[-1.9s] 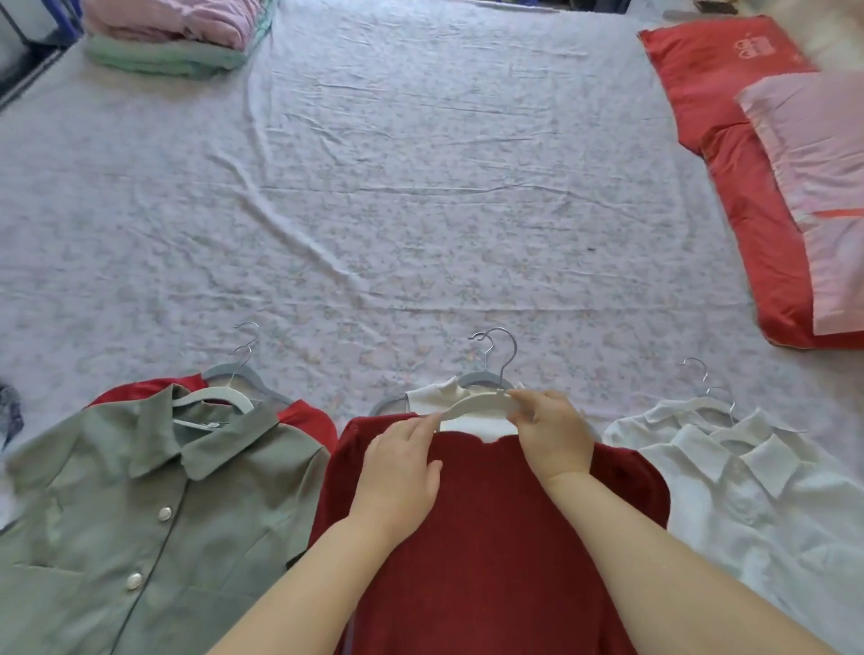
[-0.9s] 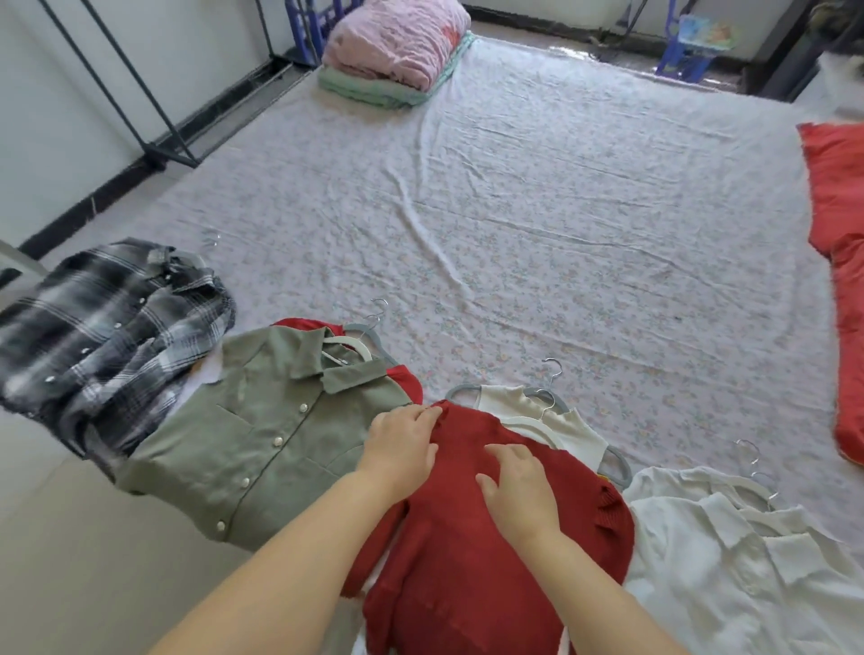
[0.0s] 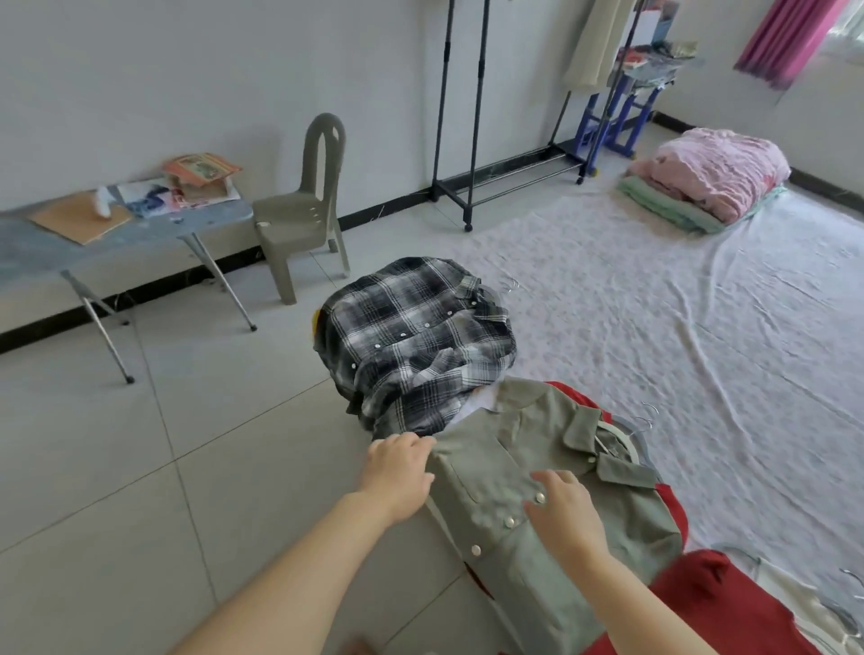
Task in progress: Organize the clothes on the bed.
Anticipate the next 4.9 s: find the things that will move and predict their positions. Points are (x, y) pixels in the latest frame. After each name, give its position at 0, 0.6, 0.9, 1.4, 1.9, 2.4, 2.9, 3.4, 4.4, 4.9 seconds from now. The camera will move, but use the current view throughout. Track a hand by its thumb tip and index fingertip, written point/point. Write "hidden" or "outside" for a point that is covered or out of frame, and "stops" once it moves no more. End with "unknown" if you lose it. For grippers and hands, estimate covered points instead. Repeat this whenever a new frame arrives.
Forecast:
black and white plaid shirt on hanger: (416, 344) (416, 344) (416, 344) (416, 344) (416, 344) (425, 336) (414, 302) (381, 294) outside outside
left hand: (434, 464)/(435, 429) (367, 325)/(372, 307) (380, 275)/(386, 264) (419, 240)/(431, 235) (440, 265)/(451, 261) (442, 271)/(452, 267) (448, 238)/(461, 232) (422, 241)/(437, 237) outside outside
right hand: (528, 494)/(531, 463) (424, 348)/(434, 334) (430, 297)/(438, 288) (455, 269)/(467, 268) (480, 290)/(492, 291) (487, 290)/(502, 287) (469, 265)/(472, 259) (427, 264)/(444, 249) outside unknown

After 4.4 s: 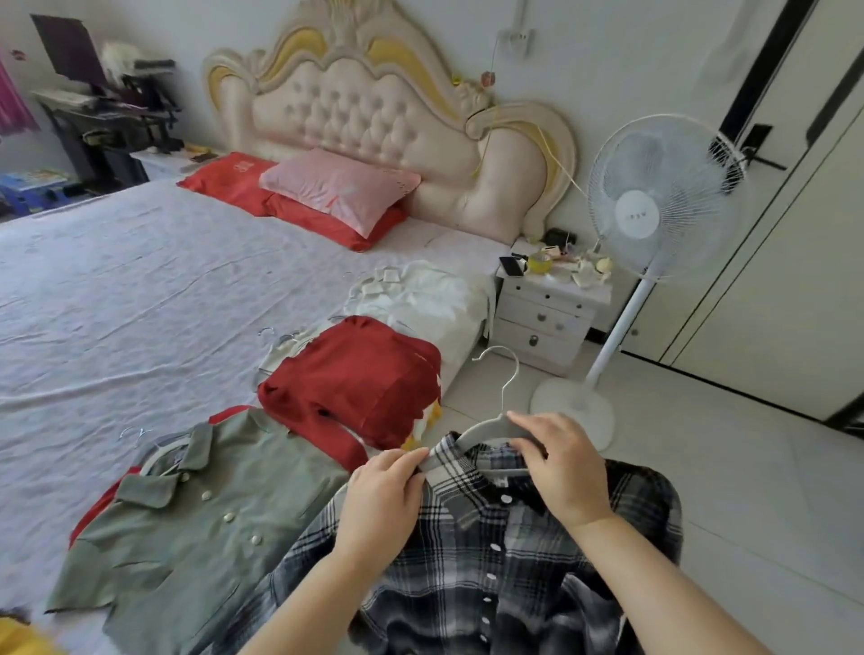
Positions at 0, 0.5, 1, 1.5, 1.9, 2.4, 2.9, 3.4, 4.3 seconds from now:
black and white plaid shirt on hanger: (493, 567) (528, 410) (526, 325) (487, 270) (449, 246) (419, 266) (417, 297) (425, 297) (425, 297)
left hand: (419, 468)/(425, 439) (484, 323)/(488, 308) (495, 262)/(496, 253) (459, 228)/(454, 222) (414, 213)/(409, 208) (376, 234)/(370, 233) (377, 263)/(364, 263) (376, 252)/(363, 254) (366, 413)/(342, 428)
right hand: (515, 447)/(511, 417) (549, 312)/(547, 294) (538, 252)/(535, 240) (486, 213)/(481, 205) (433, 193)/(426, 186) (385, 221)/(377, 217) (385, 259)/(377, 259) (388, 251)/(375, 251) (362, 377)/(339, 384)

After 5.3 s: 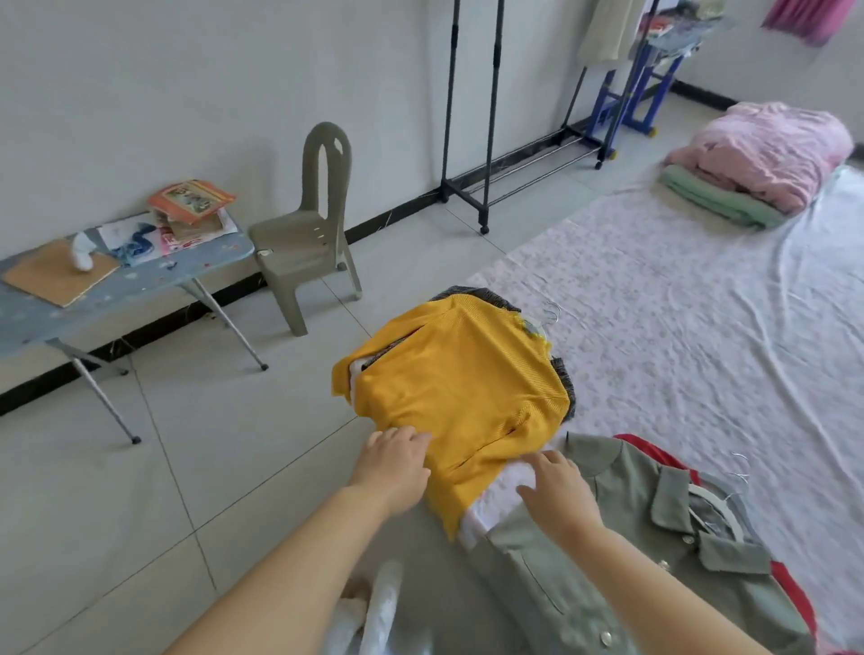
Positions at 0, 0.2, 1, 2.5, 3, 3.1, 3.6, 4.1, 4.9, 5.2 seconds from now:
yellow ribbed sweater on hanger: (456, 389) (456, 389) (456, 389) (470, 353) (483, 449) (477, 507) outside outside hidden outside
left hand: (431, 457)/(430, 420) (411, 403)/(416, 378) (466, 320)/(473, 307) (484, 273)/(494, 271) (520, 363)/(531, 366) (530, 424)/(542, 429) outside unknown
right hand: (518, 477)/(519, 443) (493, 433)/(501, 406) (527, 345)/(537, 337) (525, 300)/(539, 289) (559, 439)/(594, 423) (566, 526)/(612, 516) outside unknown

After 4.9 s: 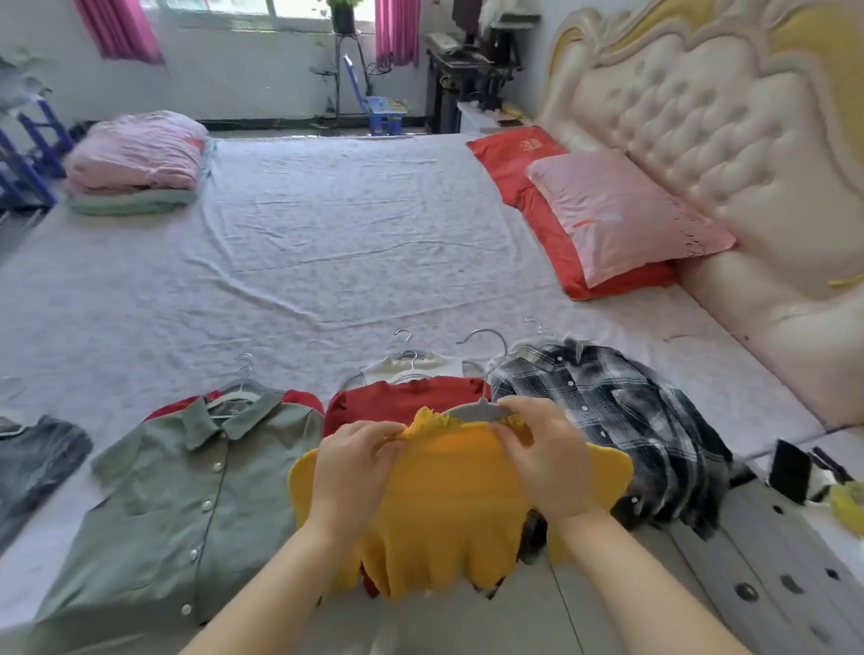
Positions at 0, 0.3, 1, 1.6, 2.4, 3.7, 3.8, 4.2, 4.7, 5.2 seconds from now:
yellow ribbed sweater on hanger: (452, 506) (424, 454) (411, 395) (416, 430) (387, 403) stops
green button shirt and red top on hangers: (203, 513) (203, 513) (203, 513) (203, 513) (203, 513) (203, 513) (203, 513) (203, 513) (228, 453) (224, 453)
left hand: (397, 439)/(404, 428) (367, 378)/(369, 368) (355, 344)/(360, 332) (371, 376)/(363, 361) (319, 371)/(308, 352) (119, 424)/(120, 404) (136, 416)/(136, 398) (180, 414)/(182, 396) (196, 399)/(191, 384) (191, 396)/(186, 381)
right hand: (493, 427)/(497, 403) (443, 352)/(446, 334) (412, 318)/(413, 310) (412, 359)/(415, 348) (369, 363)/(370, 349) (212, 395)/(220, 386) (222, 386)/(229, 380) (240, 396)/(249, 394) (252, 381)/(257, 378) (249, 384)/(253, 382)

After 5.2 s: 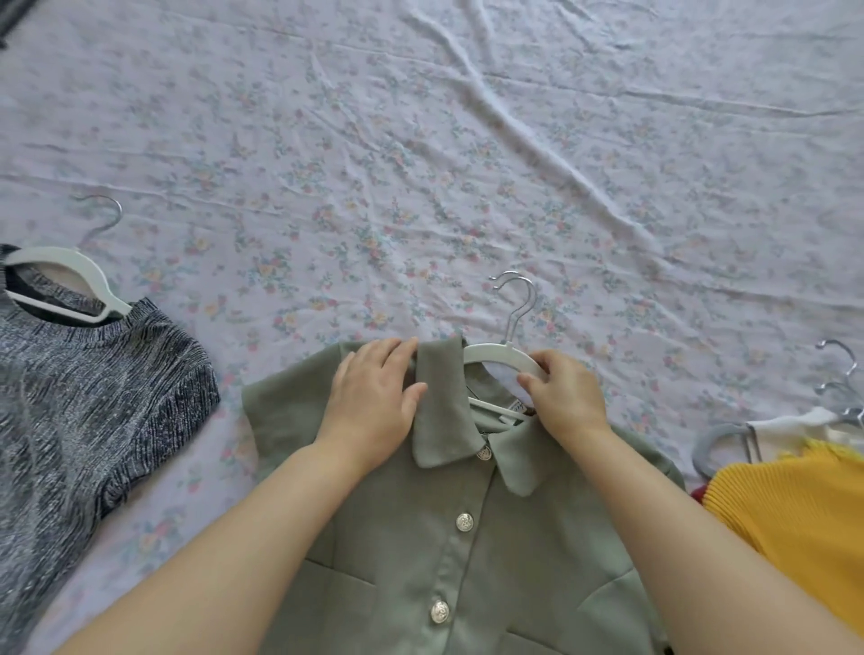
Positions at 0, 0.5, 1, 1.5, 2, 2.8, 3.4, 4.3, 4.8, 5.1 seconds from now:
green button shirt and red top on hangers: (459, 527) (452, 651) hidden hidden hidden outside outside stops
left hand: (421, 376)/(411, 329) (386, 404)/(402, 359) unknown
right hand: (521, 370)/(523, 363) (551, 443)/(565, 434) unknown

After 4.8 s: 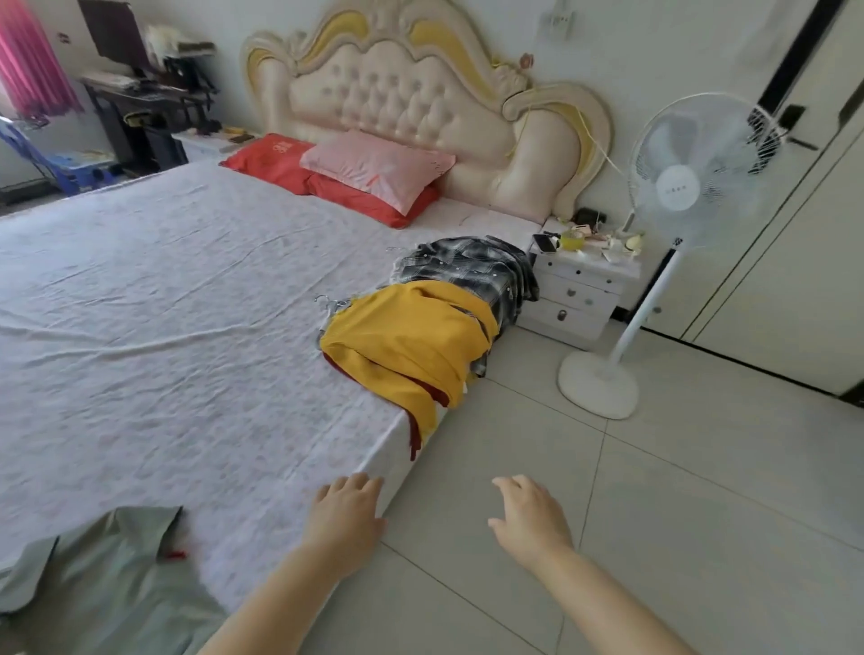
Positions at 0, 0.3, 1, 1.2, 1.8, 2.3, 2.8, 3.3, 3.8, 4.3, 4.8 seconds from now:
black and white plaid shirt on hanger: (470, 270) (470, 270) (470, 270) (470, 270) (470, 270) (470, 270) (470, 270) (470, 270) (439, 269) (444, 256) (464, 200)
left hand: (388, 507)/(386, 466) (471, 444)/(469, 415) (515, 294)/(511, 287) (521, 275)/(514, 266) (490, 237)/(482, 234) (441, 237)/(430, 234) (417, 252)/(405, 250) (413, 257)/(403, 258) (405, 259)/(392, 257) (407, 246)/(392, 245) (428, 192)/(417, 186)
right hand: (487, 509)/(493, 470) (556, 456)/(559, 429) (568, 305)/(569, 293) (567, 281)/(566, 271) (521, 237)/(516, 231) (455, 226)/(450, 225) (411, 249)/(414, 249) (411, 253)/(411, 251) (404, 253)/(402, 253) (415, 236)/(415, 235) (446, 176)/(446, 171)

